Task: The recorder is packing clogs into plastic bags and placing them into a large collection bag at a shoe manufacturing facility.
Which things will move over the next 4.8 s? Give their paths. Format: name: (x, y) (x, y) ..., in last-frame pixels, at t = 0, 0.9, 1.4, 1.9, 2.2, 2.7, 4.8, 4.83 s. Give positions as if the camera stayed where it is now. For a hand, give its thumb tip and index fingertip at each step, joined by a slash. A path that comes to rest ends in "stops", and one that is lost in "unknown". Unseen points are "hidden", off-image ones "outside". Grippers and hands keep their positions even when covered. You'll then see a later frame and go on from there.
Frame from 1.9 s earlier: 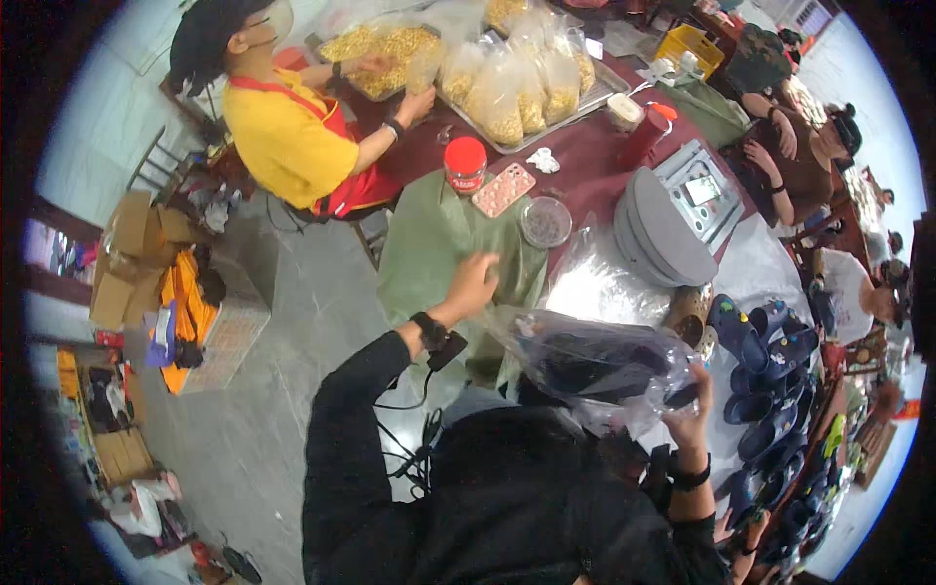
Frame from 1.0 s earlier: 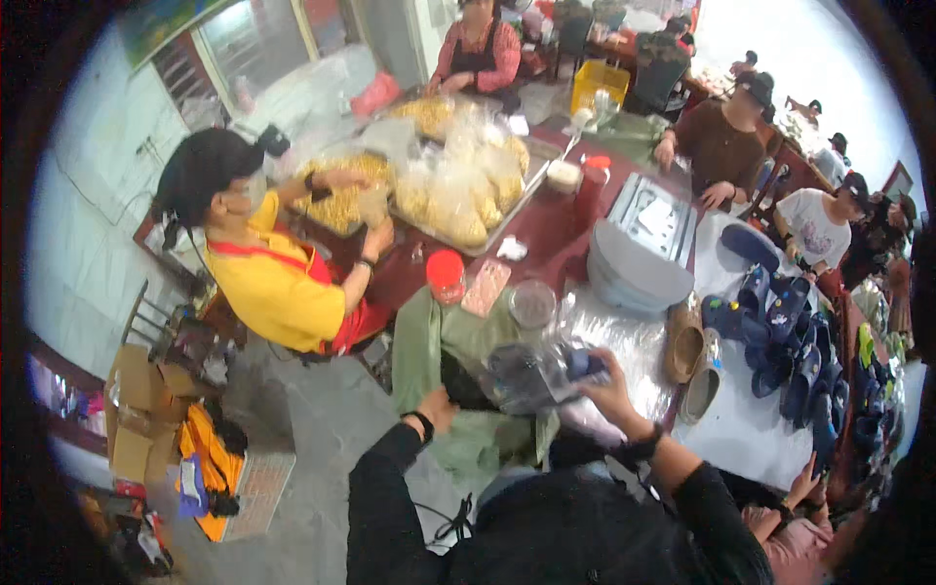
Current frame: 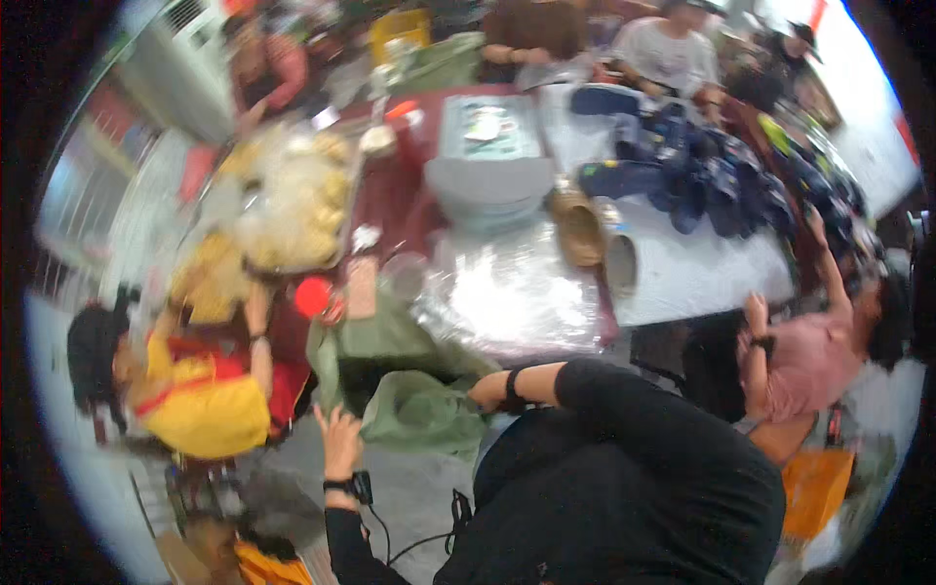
grey clog with charms: (617, 249) (617, 249) (621, 237) (607, 248) (624, 254) (639, 244) stops
clear plastic bag: hidden hidden hidden hidden (512, 296) (510, 294) (509, 215) (510, 215)
left hand: (354, 431)/(359, 427) (876, 358)/(869, 359) (720, 223)/(723, 234) (533, 361)/(527, 324) (519, 364)/(525, 324) (527, 330)/(529, 328) (495, 250)/(491, 239) (494, 249)/(491, 239)
right hand: (488, 409)/(481, 404) (592, 337)/(585, 325) (627, 256)/(622, 251) (615, 271)/(617, 247) (632, 266)/(632, 237) (596, 291)/(598, 267) (581, 236)/(573, 209) (589, 231)/(584, 203)

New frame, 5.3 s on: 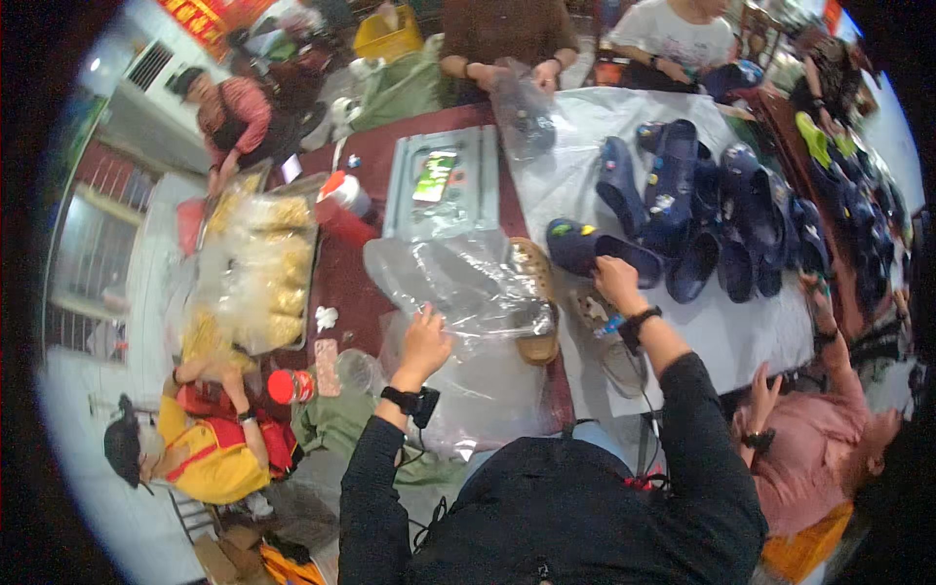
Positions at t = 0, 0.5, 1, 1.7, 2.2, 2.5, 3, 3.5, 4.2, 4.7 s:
clear plastic bag: (456, 285) (459, 282) (408, 271) (441, 286) (467, 308) (471, 276) (460, 275) (448, 284) (429, 287) (424, 296)
navy clog with yellow and green charms: (601, 253) (551, 367) (523, 352) (519, 353) (487, 302) (480, 278) (452, 273) (435, 280) (397, 284) (404, 308)
left hand: (445, 336)/(437, 327) (445, 326)/(449, 302) (466, 350)/(471, 305) (487, 362)/(501, 326) (494, 386)/(525, 359) (464, 344)/(477, 317) (456, 339)/(467, 312) (460, 346)/(466, 317) (458, 334)/(418, 304) (421, 352)/(387, 325)
right hand: (595, 274)/(598, 268) (556, 409)/(549, 397) (510, 388)/(507, 380) (500, 390)/(495, 376) (466, 360)/(459, 349) (443, 322)/(441, 313) (506, 323)/(514, 290) (475, 321)/(490, 298) (451, 351)/(453, 319) (515, 382)/(499, 372)

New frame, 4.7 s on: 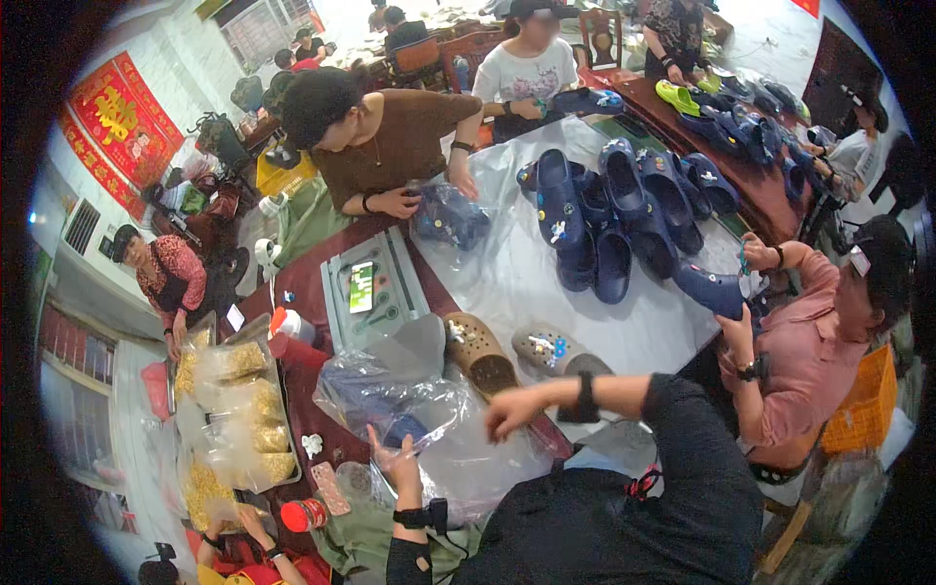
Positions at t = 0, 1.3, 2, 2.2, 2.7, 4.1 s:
large green woven sack: (366, 541) (366, 541) (366, 541) (366, 541) (366, 541) (389, 545)
clear plastic bag: (392, 392) (395, 396) (400, 393) (396, 392) (395, 377) (368, 517)
navy clog with yellow and green charms: (377, 407) (370, 404) (366, 394) (368, 396) (377, 394) (363, 531)
navy clog with white charm: (557, 199) (541, 427) (420, 406) (414, 389) (412, 373) (373, 493)
left hand: (407, 441)/(368, 427) (423, 429)/(382, 417) (426, 435)/(385, 415) (426, 437)/(391, 417) (386, 418)/(373, 407) (417, 534)/(411, 528)
right hand: (498, 433)/(481, 431) (552, 400)/(545, 401) (423, 399)/(424, 387) (422, 382)/(426, 365) (479, 382)/(459, 372) (388, 483)/(373, 479)

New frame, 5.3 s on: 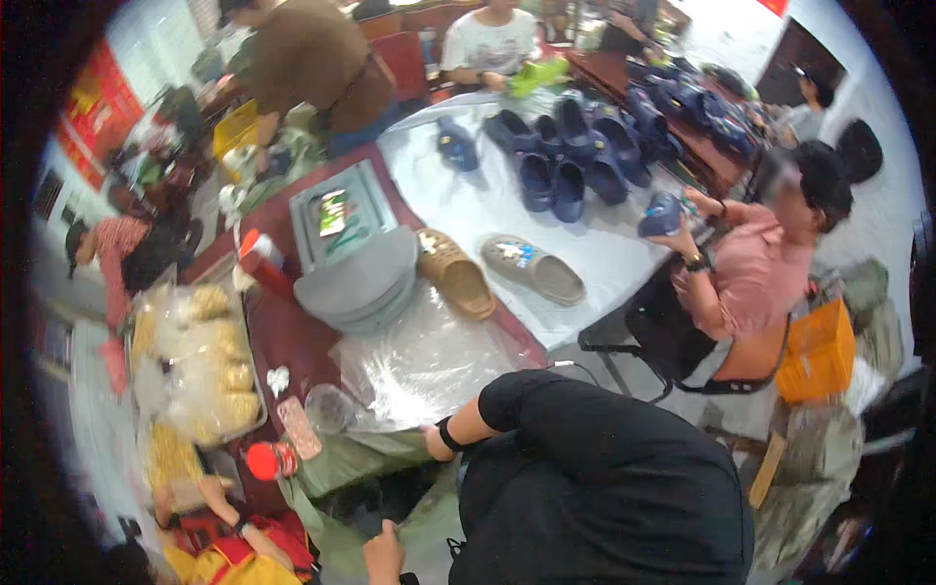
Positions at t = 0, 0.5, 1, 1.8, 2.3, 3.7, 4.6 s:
left hand: (392, 537)/(388, 521) (405, 468)/(403, 464) (712, 351)/(715, 337) (729, 308)/(706, 299) (741, 381)/(724, 374) outside (432, 422)/(415, 404)
right hand: (448, 457)/(440, 448) (484, 382)/(485, 379) (515, 350)/(513, 347) (525, 362)/(516, 361) (518, 371)/(515, 371) (529, 381)/(525, 378) (491, 360)/(500, 336)

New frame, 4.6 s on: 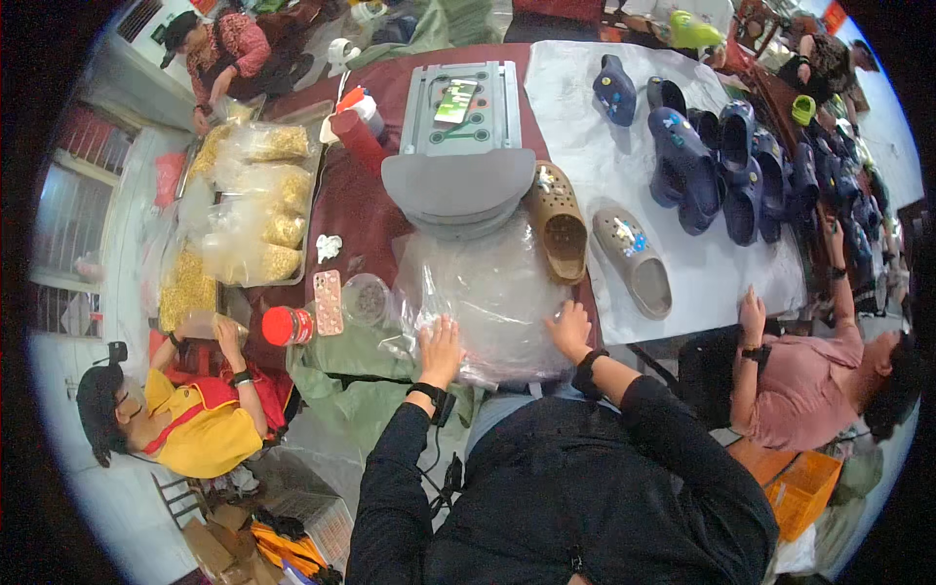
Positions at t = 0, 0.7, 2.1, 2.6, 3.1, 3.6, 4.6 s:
clear plastic bag: (490, 304) (494, 303) (478, 206) (447, 176) (435, 182) (437, 275) (448, 246)
navy clog with colorful charms: (684, 155) (684, 155) (684, 155) (683, 164) (615, 250) (548, 274) (553, 285)
left hand: (461, 349)/(455, 324) (500, 345)/(495, 345) (488, 276)/(475, 260) (485, 254)/(484, 243) (475, 227)/(476, 233) (487, 237)/(480, 239) (455, 234)/(465, 229)
right hand: (548, 320)/(568, 302) (581, 285)/(600, 260) (542, 187)/(538, 192) (673, 181)/(679, 185) (636, 263)/(625, 262) (574, 273)/(565, 265) (557, 291)/(557, 283)

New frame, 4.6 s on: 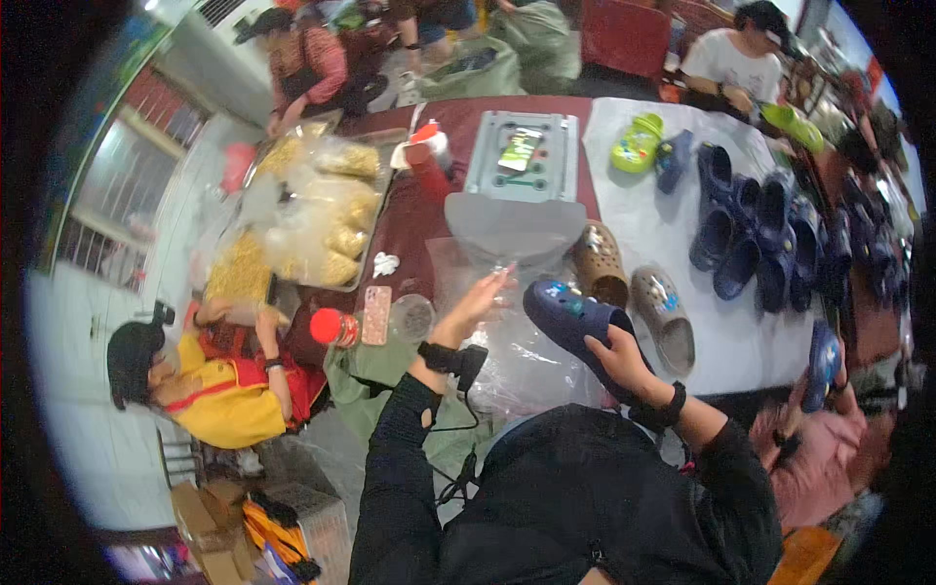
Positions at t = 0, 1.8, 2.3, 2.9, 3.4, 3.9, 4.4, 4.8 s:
clear plastic bag: (497, 285) (516, 233) (505, 245) (522, 228) (517, 235) (528, 226) (535, 231) (528, 219)
navy clog with colorful charms: (585, 333) (546, 261) (534, 238) (528, 220) (522, 230) (555, 223) (561, 226) (550, 221)
left hand: (505, 275)/(514, 272) (531, 310)/(549, 277) (544, 306)/(568, 291) (561, 282)/(574, 266) (542, 298)/(535, 260) (524, 273)/(521, 264) (509, 291)/(509, 270) (507, 261)/(508, 256)
right hand: (589, 340)/(590, 333) (567, 273)/(565, 255) (550, 256)/(557, 234) (549, 297)/(555, 264) (540, 291)/(544, 257) (569, 266)/(579, 252) (552, 276)/(577, 260) (553, 273)/(574, 254)

